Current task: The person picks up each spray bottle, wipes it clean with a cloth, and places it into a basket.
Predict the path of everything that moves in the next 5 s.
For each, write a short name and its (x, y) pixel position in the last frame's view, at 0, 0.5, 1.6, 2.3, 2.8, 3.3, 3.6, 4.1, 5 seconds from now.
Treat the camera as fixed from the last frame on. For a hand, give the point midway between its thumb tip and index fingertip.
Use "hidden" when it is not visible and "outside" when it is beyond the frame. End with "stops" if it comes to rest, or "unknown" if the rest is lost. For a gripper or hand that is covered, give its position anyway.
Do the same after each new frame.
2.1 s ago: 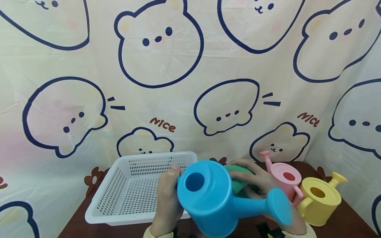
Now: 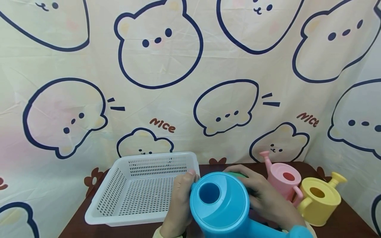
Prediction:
blue watering can: (221, 208) (222, 208) (247, 217) (228, 205) (208, 184) (192, 169) (190, 167) (189, 165) hidden
green cloth: (238, 176) (238, 177) (233, 180) (244, 175) (248, 182) (235, 181) (233, 179) (229, 183) (218, 189)
left hand: (192, 182) (192, 181) (216, 192) (195, 180) unknown
right hand: (220, 187) (220, 188) (228, 189) (226, 183) (236, 173) (233, 169) (231, 170) (223, 177) (210, 192)

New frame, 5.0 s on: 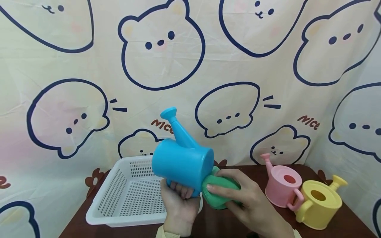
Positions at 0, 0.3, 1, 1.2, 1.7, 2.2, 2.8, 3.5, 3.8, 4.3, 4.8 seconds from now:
blue watering can: hidden hidden (191, 166) (191, 166) (190, 163) (189, 159) (194, 165) (200, 172) (202, 175) (206, 179) (203, 179)
green cloth: (220, 190) (221, 190) (234, 177) (233, 177) (229, 181) (231, 181) (235, 180) (235, 179) (237, 180) (236, 180) (231, 185)
right hand: (211, 193) (213, 189) (228, 171) (227, 173) (223, 176) (226, 174) (225, 181) (224, 178) (227, 177) (226, 178) (221, 187)

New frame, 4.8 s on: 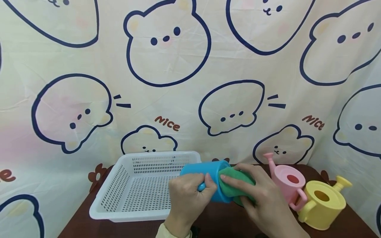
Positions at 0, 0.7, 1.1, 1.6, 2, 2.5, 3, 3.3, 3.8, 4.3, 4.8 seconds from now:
blue watering can: (208, 177) (202, 173) (204, 174) (209, 177) (201, 170) (194, 167) (176, 171) (179, 175) (184, 183) stops
green cloth: (236, 184) (235, 191) (239, 184) (242, 183) (236, 193) (237, 193) (240, 191) (240, 190) (242, 190) (264, 173) (321, 164)
left hand: (201, 185) (190, 179) (192, 181) (197, 184) (186, 176) (171, 167) (163, 167) (167, 174) (174, 183) (174, 195) (183, 178)
right hand: (225, 186) (225, 194) (228, 184) (232, 181) (226, 192) (227, 191) (232, 187) (232, 187) (233, 185) (265, 160) (337, 149)

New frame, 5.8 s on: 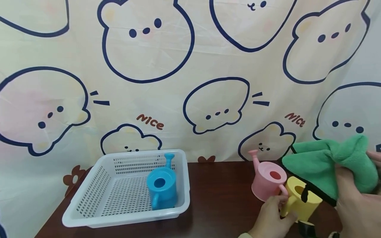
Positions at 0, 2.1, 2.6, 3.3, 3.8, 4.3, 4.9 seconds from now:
green cloth: (330, 165) hidden hidden (302, 162) (255, 164) (240, 164) (248, 168)
yellow watering can: (302, 200) (289, 172) (266, 168) (231, 163) (226, 173) (207, 170) (215, 175)
left hand: (288, 206) (277, 187) (249, 176) (202, 164) (198, 174) (187, 177) (190, 180)

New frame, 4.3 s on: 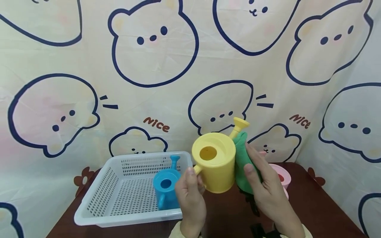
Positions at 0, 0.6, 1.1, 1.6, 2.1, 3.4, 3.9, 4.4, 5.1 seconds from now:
green cloth: (245, 164) (253, 168) (249, 170) (259, 165) (258, 166) (243, 174) (236, 175) (235, 175) (240, 174)
yellow watering can: (215, 162) (220, 164) (218, 163) (219, 169) (219, 170) (205, 163) (197, 159) (197, 159) (205, 161)
left hand: (194, 176) (196, 179) (194, 180) (190, 177) (190, 175) (177, 174) (169, 176) (169, 176) (178, 175)
right hand: (240, 153) (243, 155) (241, 156) (246, 161) (248, 162) (231, 173) (226, 175) (224, 176) (229, 173)

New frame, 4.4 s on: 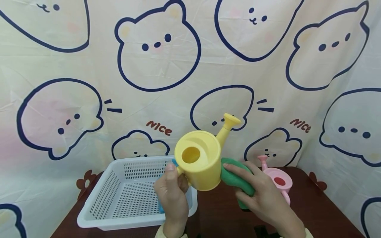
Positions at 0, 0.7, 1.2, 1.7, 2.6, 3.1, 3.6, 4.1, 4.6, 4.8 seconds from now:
green cloth: (237, 177) (242, 176) (246, 175) (247, 174) (241, 176) (236, 177) (233, 178) (231, 179) stops
yellow watering can: (199, 161) (207, 163) (211, 164) (212, 166) (208, 164) (203, 161) (196, 157) (192, 156) stops
left hand: (172, 176) (181, 176) (185, 176) (187, 174) (183, 174) (179, 174) (172, 177) stops
right hand: (226, 178) (231, 175) (234, 173) (235, 171) (228, 174) (225, 176) (222, 177) (221, 177) stops

